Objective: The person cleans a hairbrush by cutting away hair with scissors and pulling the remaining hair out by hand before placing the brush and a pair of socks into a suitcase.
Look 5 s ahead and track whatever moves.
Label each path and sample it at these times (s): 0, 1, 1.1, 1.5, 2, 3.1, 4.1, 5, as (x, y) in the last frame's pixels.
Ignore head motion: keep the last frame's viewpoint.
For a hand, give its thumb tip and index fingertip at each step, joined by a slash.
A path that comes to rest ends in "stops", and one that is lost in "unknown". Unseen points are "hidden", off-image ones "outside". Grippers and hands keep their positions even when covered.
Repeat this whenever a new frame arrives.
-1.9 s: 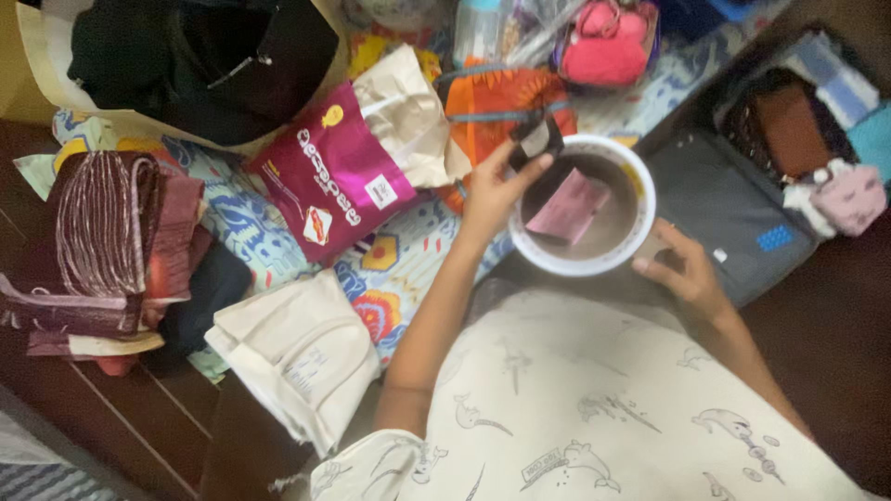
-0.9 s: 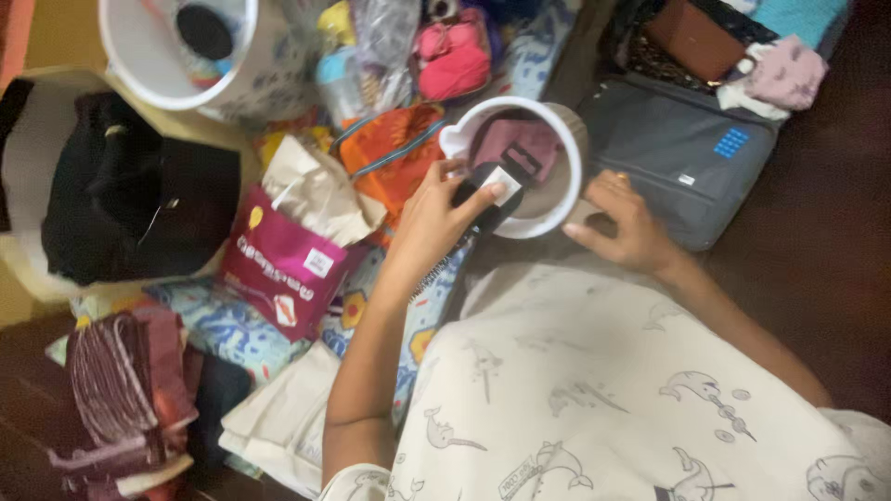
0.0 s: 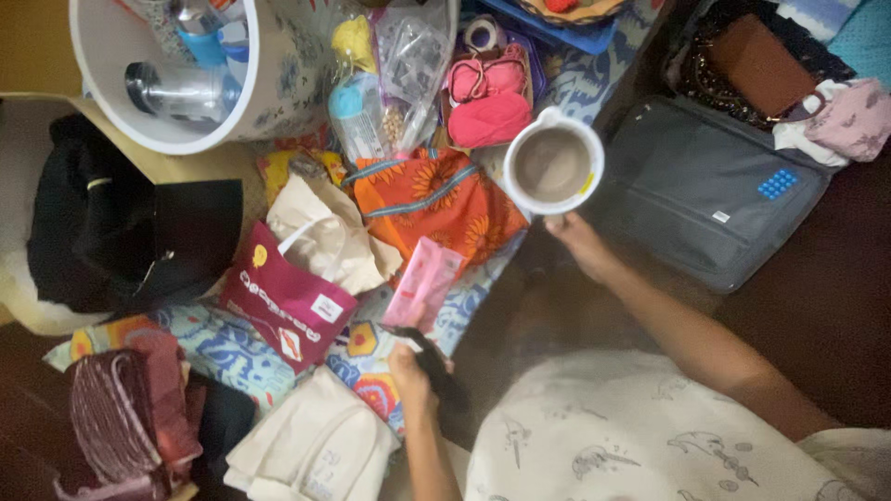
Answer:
plastic mug with white rim: (554, 166) (517, 167) stops
pink sachet packet: (423, 284) (647, 345) (700, 356) (732, 348) (745, 255) (702, 232) (733, 173) (753, 170)
black round hairbrush with tag: (437, 370) (552, 344) (582, 351) (648, 354) (638, 245) (634, 202) (644, 219) (652, 209)
left hand: (397, 343)/(426, 340) (559, 354)/(558, 333) (589, 361)/(585, 339) (689, 317)/(670, 322) (651, 236)/(649, 221) (653, 196)/(656, 180) (660, 211)/(673, 194) (676, 199)/(660, 198)
right hand: (552, 224)/(550, 213) (572, 316)/(556, 313) (583, 334)/(566, 330) (672, 344)/(658, 326) (715, 270)/(711, 266) (686, 247)/(682, 241) (718, 193)/(723, 193) (727, 193)/(731, 174)

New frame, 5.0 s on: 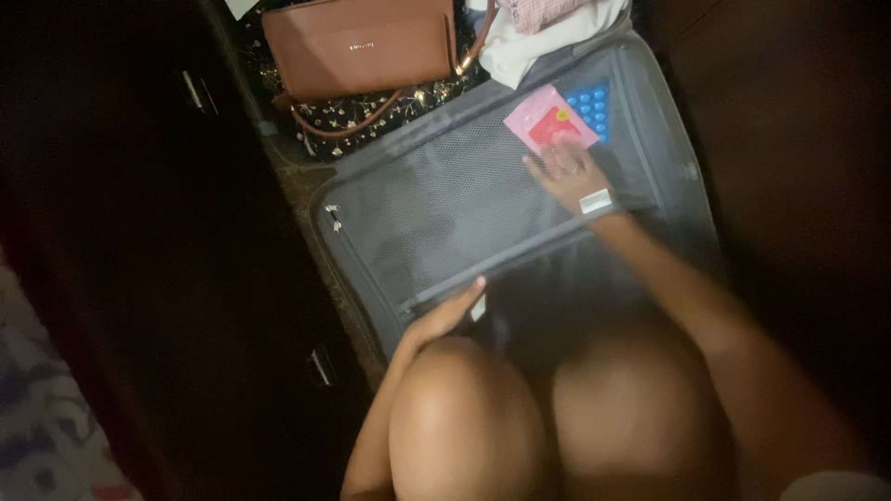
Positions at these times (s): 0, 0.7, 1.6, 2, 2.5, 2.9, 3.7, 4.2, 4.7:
pink sachet packet: (550, 124) (588, 124) (574, 127) stops
right hand: (560, 175)/(534, 154) (572, 174)/(560, 145) unknown

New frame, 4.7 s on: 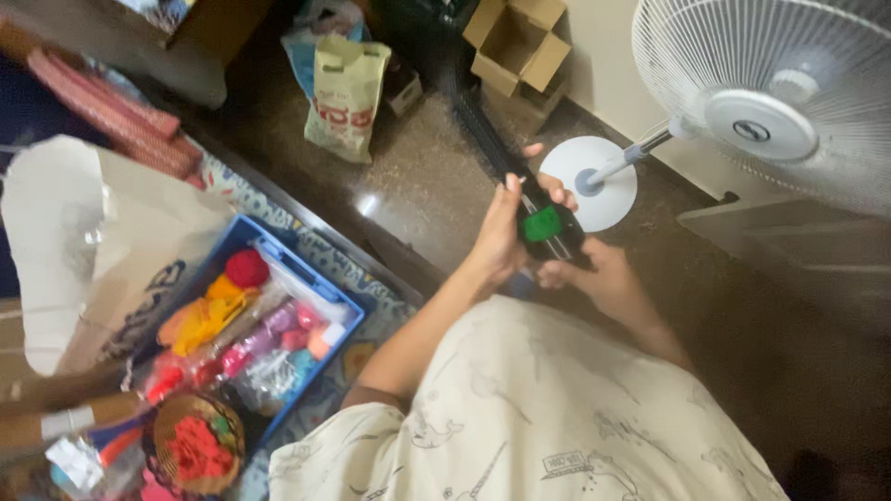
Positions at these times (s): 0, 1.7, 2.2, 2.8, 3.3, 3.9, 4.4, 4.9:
black round hairbrush with tag: (518, 181) (171, 119) (144, 130) (81, 147) (114, 342) outside (321, 472) (338, 475)
large black-handled scissors: hidden hidden hidden hidden (214, 146) (318, 275) (350, 275) (353, 278)
left hand: (508, 175)/(538, 146) (167, 105)/(175, 116) (134, 124)/(142, 131) (100, 114)/(95, 152) (149, 273)/(128, 334) (306, 431)/(280, 473) (338, 408)/(315, 441) (352, 410)/(331, 445)
right hand: (550, 266)/(547, 258) outside unknown

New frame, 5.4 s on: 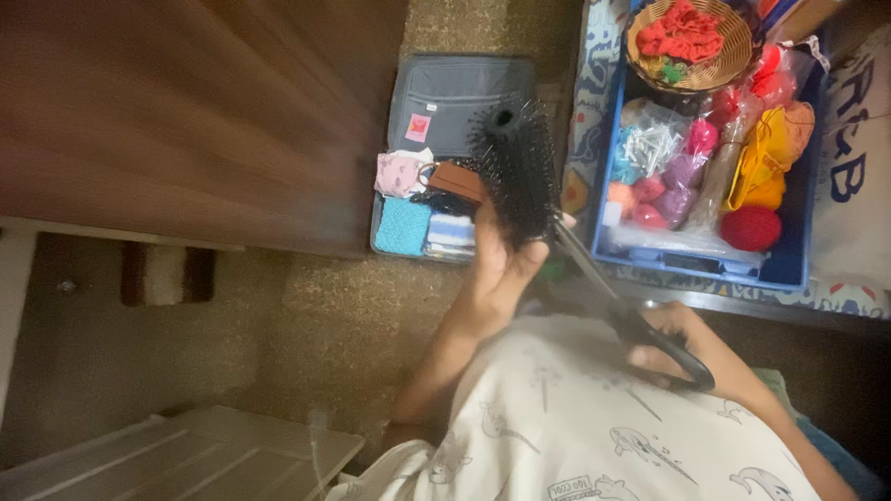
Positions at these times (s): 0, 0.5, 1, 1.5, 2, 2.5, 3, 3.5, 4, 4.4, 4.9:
black round hairbrush with tag: (518, 181) (511, 188) (528, 192) (532, 188) (538, 162) (488, 207) (496, 186) (530, 202) (571, 232) (506, 166) (501, 161)
large black-handled scissors: (624, 309) (619, 315) (626, 316) (626, 317) (630, 300) (680, 273) (695, 256) (705, 253) (706, 242) (694, 259) (645, 317)
left hand: (542, 245)/(537, 193) (534, 250)/(525, 197) (547, 257)/(540, 200) (542, 250)/(524, 186) (528, 218)/(499, 158) (473, 228)/(515, 182) (507, 213)/(502, 154) (518, 203)/(541, 171) (545, 196)/(567, 195) (500, 169)/(513, 121) (486, 147)/(537, 170)
right hand: (635, 357)/(656, 367) (617, 363)/(645, 366) (636, 364)/(655, 375) (616, 363)/(630, 361) (623, 366)/(628, 335) (622, 334)/(622, 278) (609, 328)/(619, 271) (644, 312)/(643, 288) (641, 295)/(642, 278) (667, 314)/(647, 299) (675, 382)/(666, 370)

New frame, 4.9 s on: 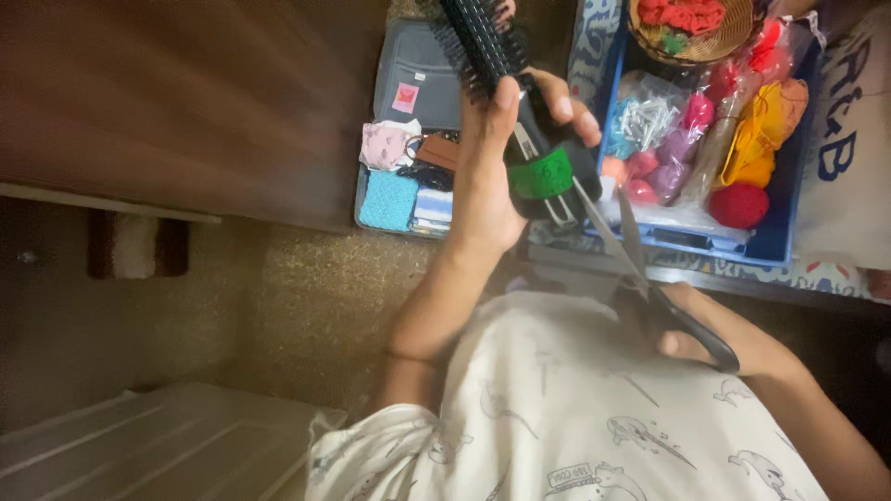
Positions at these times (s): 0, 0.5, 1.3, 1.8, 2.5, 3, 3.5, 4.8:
black round hairbrush with tag: (512, 104) (545, 129) (549, 124) (573, 128) (498, 104) (601, 151) (642, 165) (747, 186)
large black-handled scissors: (643, 284) (634, 279) (629, 280) (636, 269) (657, 296) (662, 248) (755, 233) (748, 330)
left hand: (498, 86)/(550, 116) (545, 137)/(550, 60) (566, 158)/(607, 167) (589, 167)/(625, 154) (499, 114)/(540, 126) (629, 223)/(632, 125) (603, 238)/(612, 125) (697, 268)/(678, 253)
right hand: (674, 347)/(661, 338) (632, 339)/(634, 321) (618, 338)/(627, 326) (620, 325)/(626, 317) (636, 326)/(637, 309) (618, 262)/(641, 232) (692, 296)/(695, 291) (733, 281)/(690, 258)

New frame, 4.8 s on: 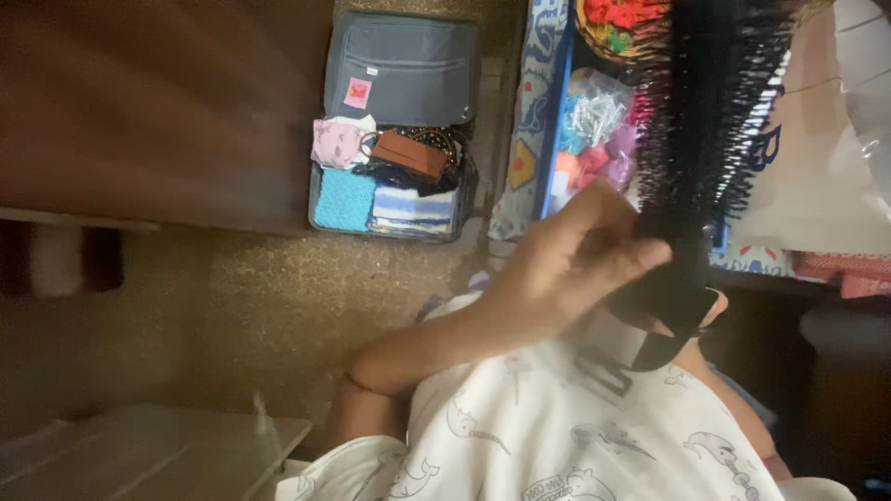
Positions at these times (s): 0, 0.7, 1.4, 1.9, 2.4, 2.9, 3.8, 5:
black round hairbrush with tag: (692, 181) (660, 211) (596, 201) (751, 215) outside outside outside outside
large black-handled scissors: (696, 317) (681, 301) (733, 244) outside outside outside outside outside
left hand: (652, 264)/(633, 249) (642, 295)/(636, 276) (591, 231)/(584, 235) (737, 226)/(724, 230) (879, 289)/(848, 289) outside outside outside
right hand: (681, 272)/(642, 250) (695, 268)/(658, 245) (697, 286)/(704, 232) (847, 403)/(842, 414) outside/(884, 410) outside outside outside

